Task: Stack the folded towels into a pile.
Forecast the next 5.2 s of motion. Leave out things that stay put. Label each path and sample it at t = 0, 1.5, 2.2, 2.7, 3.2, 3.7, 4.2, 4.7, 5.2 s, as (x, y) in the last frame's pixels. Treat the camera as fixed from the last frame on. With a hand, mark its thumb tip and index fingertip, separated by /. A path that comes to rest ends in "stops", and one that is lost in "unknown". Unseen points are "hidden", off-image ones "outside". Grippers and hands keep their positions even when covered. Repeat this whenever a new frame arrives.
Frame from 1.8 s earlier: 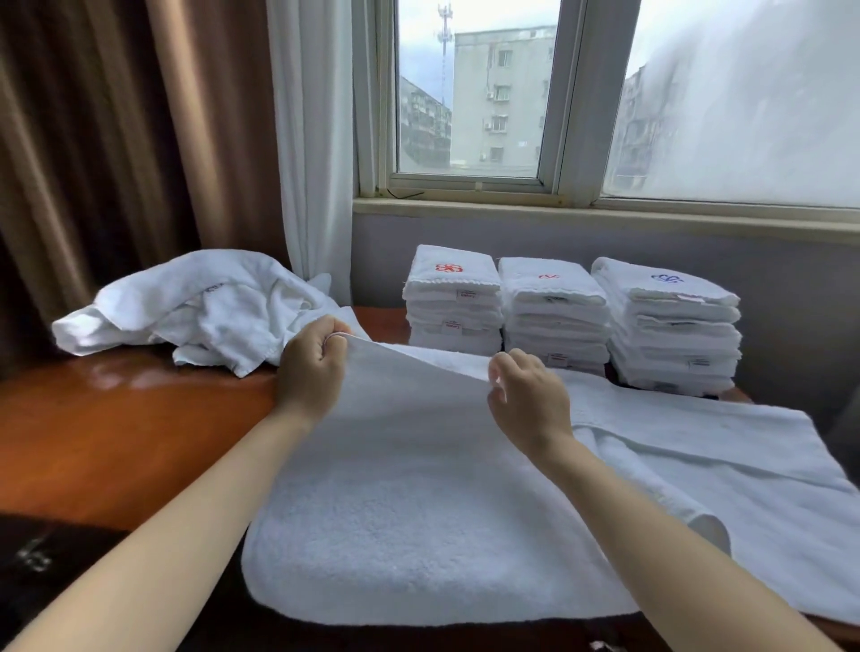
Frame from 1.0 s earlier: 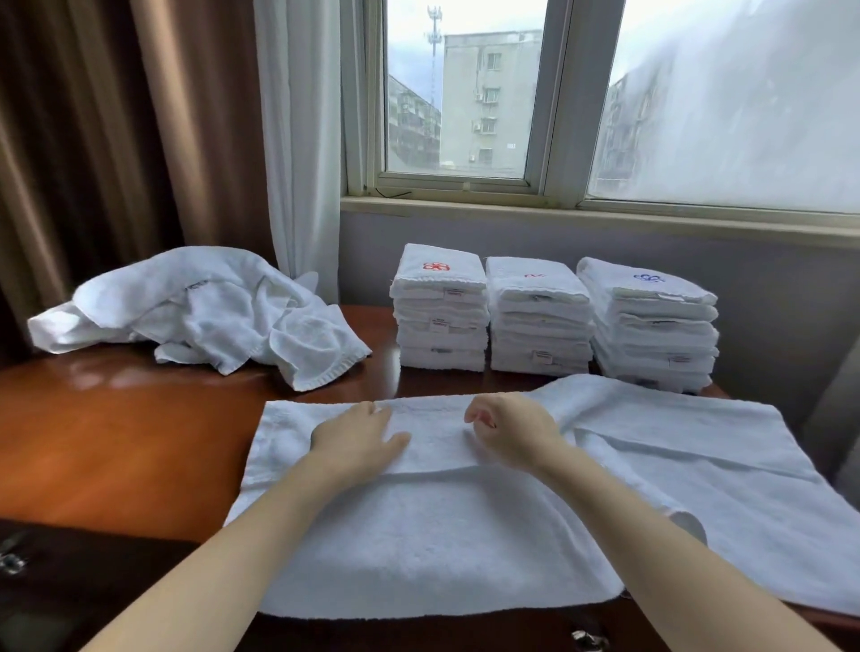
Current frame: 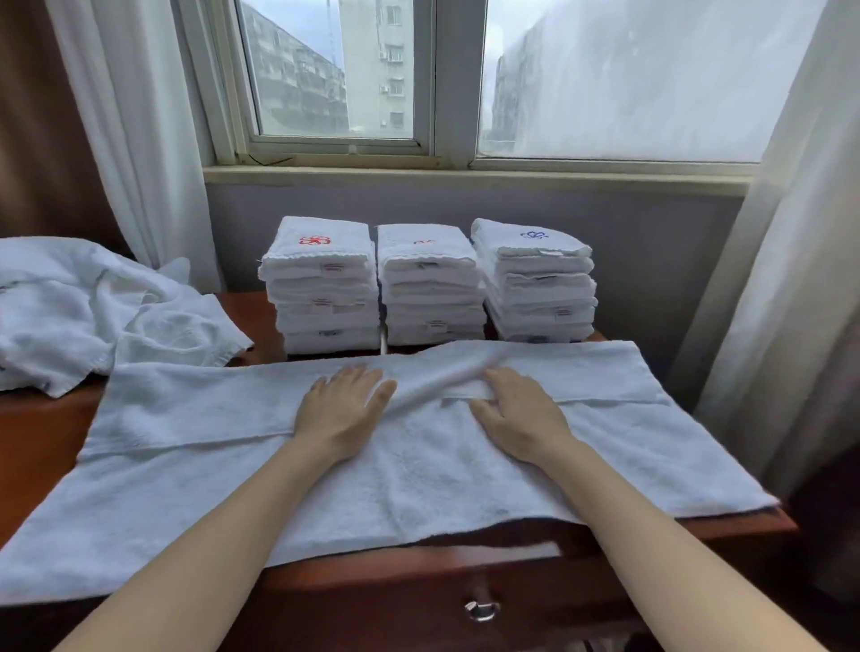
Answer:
white towel with bright red flower logo: (423, 457) (437, 463) (422, 464) (444, 449) (428, 458) (452, 438) (411, 415) (400, 414) (382, 435)
left hand: (385, 382)/(379, 368) (482, 366)/(478, 371) (471, 401)/(474, 381) (235, 470)/(220, 425) (146, 650)/(166, 532) (80, 540)/(67, 544) (117, 402)/(103, 409) (151, 395)/(157, 392) (124, 413)/(134, 406)
right hand: (474, 394)/(485, 369) (559, 367)/(546, 362) (556, 384)/(558, 354) (302, 485)/(292, 434) (279, 622)/(256, 494) (352, 509)/(335, 504) (353, 361)/(355, 367) (347, 370)/(345, 372) (331, 382)/(329, 386)

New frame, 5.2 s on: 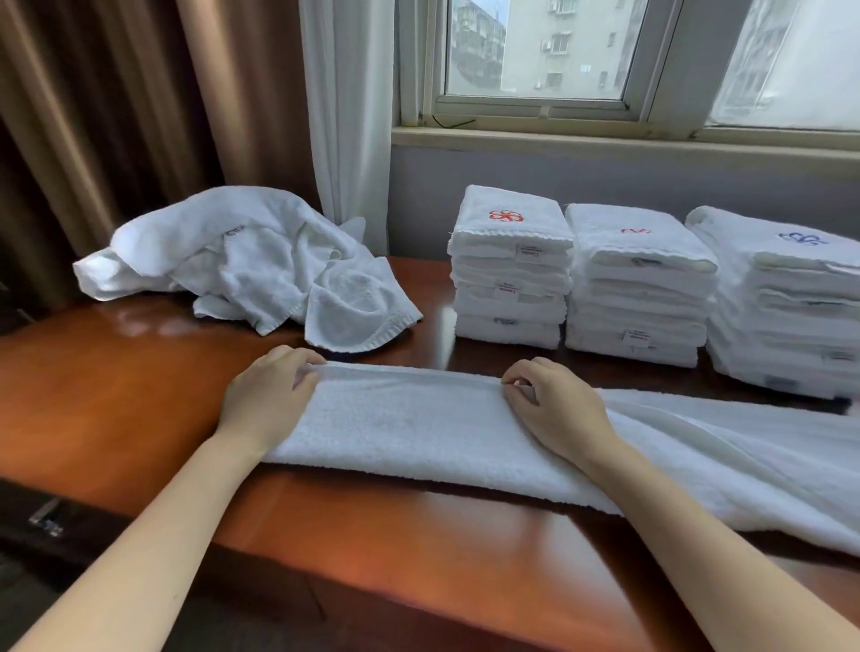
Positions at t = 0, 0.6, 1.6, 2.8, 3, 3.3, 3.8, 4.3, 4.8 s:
white towel with bright red flower logo: (537, 444) (560, 449) (584, 454) (562, 456) (562, 456) (562, 456) (526, 442) (540, 444) (647, 463)
left hand: (315, 367)/(322, 362) (537, 414)/(553, 402) (749, 414)/(740, 418) (557, 414)/(575, 393) (427, 404)/(443, 380) (308, 393)/(314, 367) (298, 386)/(259, 372) (293, 372)/(274, 373) (521, 291)/(506, 286)
right hand: (508, 382)/(504, 385) (615, 432)/(590, 398) outside (637, 431)/(628, 378) (505, 420)/(496, 374) (384, 421)/(382, 382) (374, 429)/(371, 386) (369, 431)/(369, 389) (545, 296)/(489, 309)

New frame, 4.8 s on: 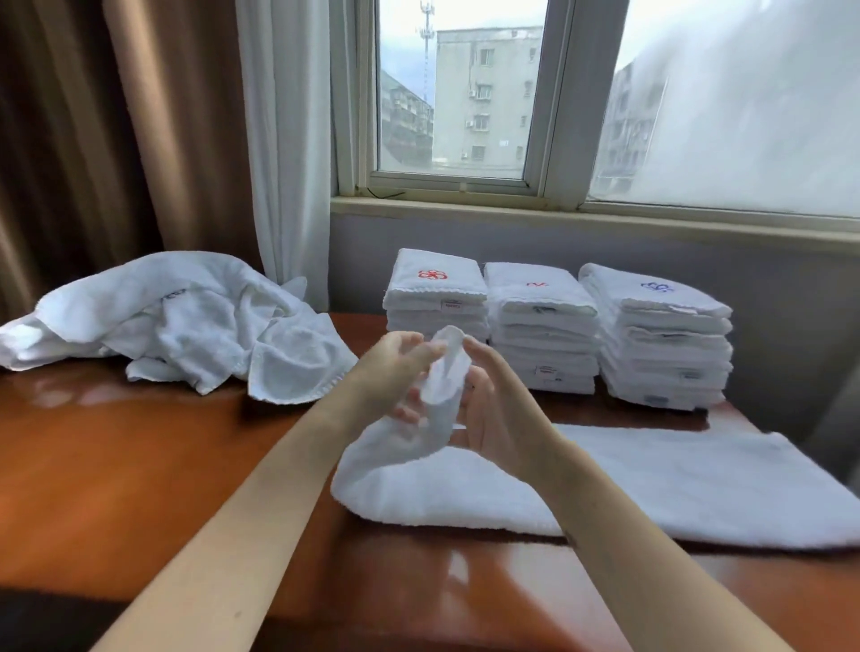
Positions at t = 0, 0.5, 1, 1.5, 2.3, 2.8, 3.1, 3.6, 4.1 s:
white towel with bright red flower logo: (564, 477) (573, 481) (581, 481) (565, 477) (508, 473) (506, 475) (498, 470) (478, 453) (460, 465)
left hand: (442, 336)/(432, 332) (511, 432)/(510, 430) (521, 463)/(512, 418) (562, 462)/(528, 415) (749, 517)/(745, 474) (784, 466)/(786, 473) (722, 348)/(740, 386) (512, 371)/(514, 348) (417, 384)/(414, 401)
right hand: (460, 338)/(419, 352) (563, 452)/(566, 397) (546, 464)/(539, 423) (599, 447)/(582, 418) (789, 494)/(792, 468) (772, 460)/(775, 434) (771, 393)/(764, 363) (556, 385)/(548, 313) (476, 425)/(481, 393)

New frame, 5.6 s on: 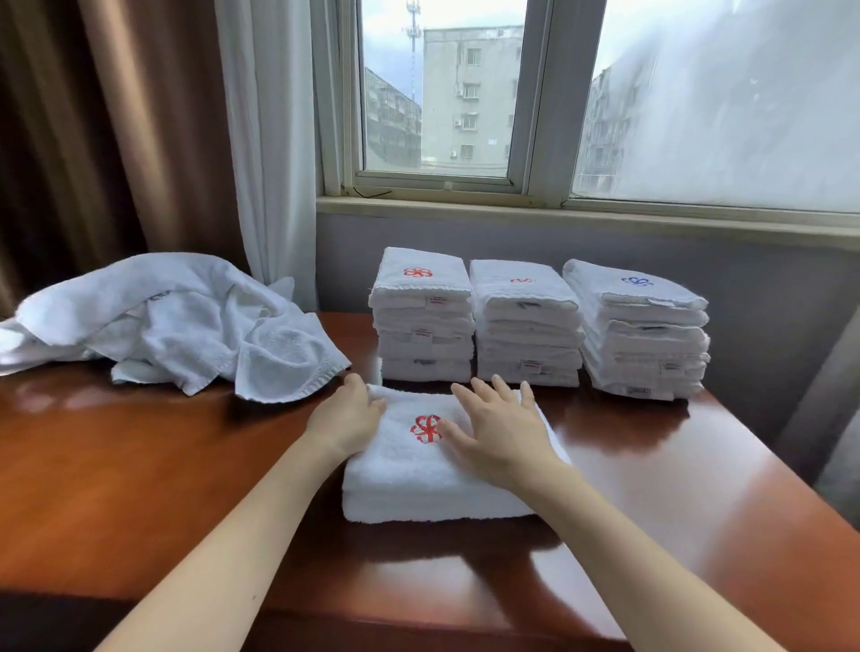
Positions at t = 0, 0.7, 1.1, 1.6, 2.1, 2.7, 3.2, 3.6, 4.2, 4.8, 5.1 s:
white towel with bright red flower logo: (443, 457) (450, 455) (463, 476) (476, 488) (464, 466) (434, 250) (426, 217) (424, 256) (418, 248) stops
left hand: (381, 394)/(361, 394) (382, 423)/(388, 399) (411, 480)/(429, 449) (420, 491)/(447, 432) (386, 522)/(429, 407) (375, 306)/(399, 194) (392, 253)/(397, 177) (395, 275)/(396, 245) (393, 276)/(389, 248) (270, 402)/(279, 366) (259, 394)/(266, 394)
right hand: (441, 414)/(454, 379) (465, 425)/(453, 408) (496, 436)/(519, 386) (544, 475)/(549, 463) (540, 523)/(523, 389) (498, 315)/(491, 210) (468, 250)/(469, 181) (462, 271)/(455, 248) (442, 260)/(434, 244) (319, 386)/(293, 369) (297, 410)/(288, 375)

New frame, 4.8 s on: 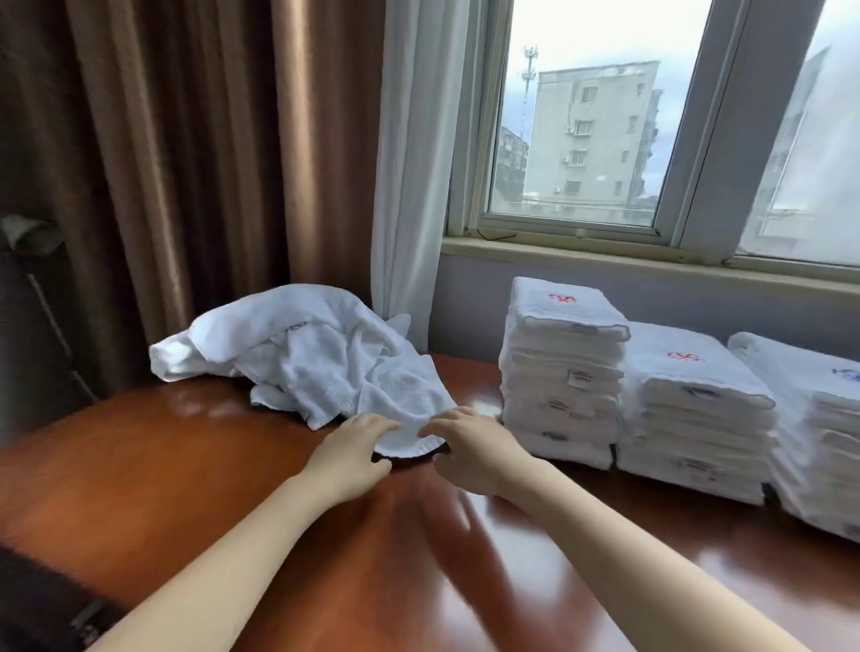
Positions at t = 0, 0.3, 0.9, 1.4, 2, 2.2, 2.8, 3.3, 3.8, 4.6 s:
white towel with dark red flower logo: (400, 393) (399, 397) (395, 400) (393, 419) (391, 419) (391, 417) (442, 480) (534, 446) (556, 422) (729, 416)
crumpled white towel with stitched hem: hidden hidden hidden hidden hidden hidden (290, 474) (373, 464) (378, 447) (364, 442)
left hand: (390, 457)/(400, 417) (377, 444)/(383, 443) (397, 463)/(387, 426) (359, 411)/(360, 391) (353, 388)/(348, 392) (357, 349)/(354, 351) (480, 375)/(486, 363) (385, 338)/(400, 291) (499, 381)/(500, 372) (768, 317)/(758, 302)
right hand: (442, 451)/(416, 426) (413, 468)/(406, 427) (421, 440)/(424, 463) (423, 434)/(433, 456) (406, 444)/(394, 432) (407, 405)/(407, 399) (498, 424)/(471, 387) (676, 440)/(633, 386) (717, 354)/(684, 295) outside

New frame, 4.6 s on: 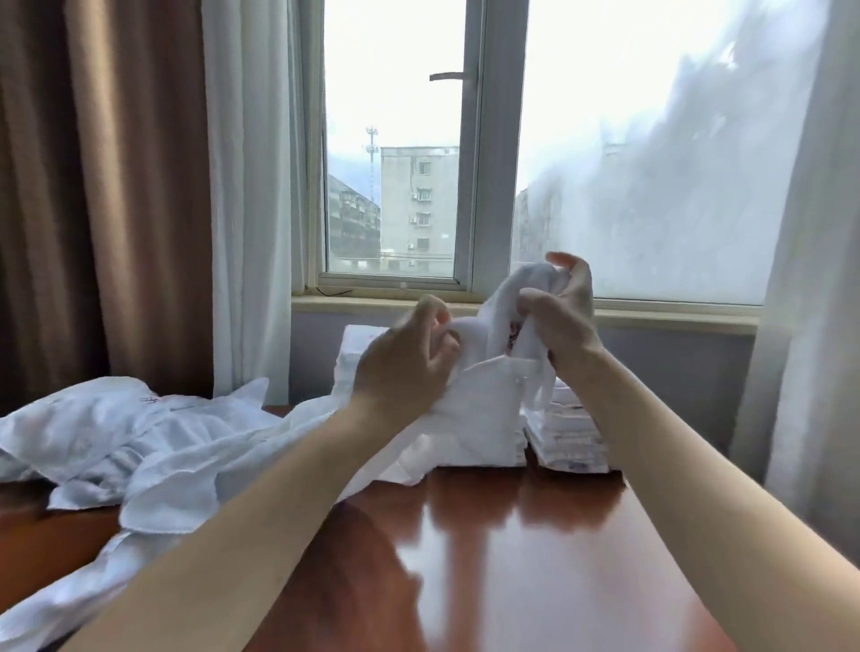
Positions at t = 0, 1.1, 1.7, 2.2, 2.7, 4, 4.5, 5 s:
white towel with dark red flower logo: (464, 397) (500, 545) (492, 558) (498, 540) (501, 513) (535, 604) (564, 558) (612, 603)
left hand: (447, 329)/(443, 321) (493, 549)/(484, 530) (503, 470)/(497, 470) (435, 550)/(432, 516) (417, 502)/(450, 493) (541, 513)/(536, 523) (543, 422)/(545, 435) (586, 507)/(578, 510)
right hand: (521, 305)/(544, 258) (575, 517)/(571, 525) (559, 554)/(548, 476) (567, 547)/(566, 518) (594, 512)/(570, 511) (655, 509)/(658, 502) (691, 407)/(694, 401) (725, 379)/(713, 366)

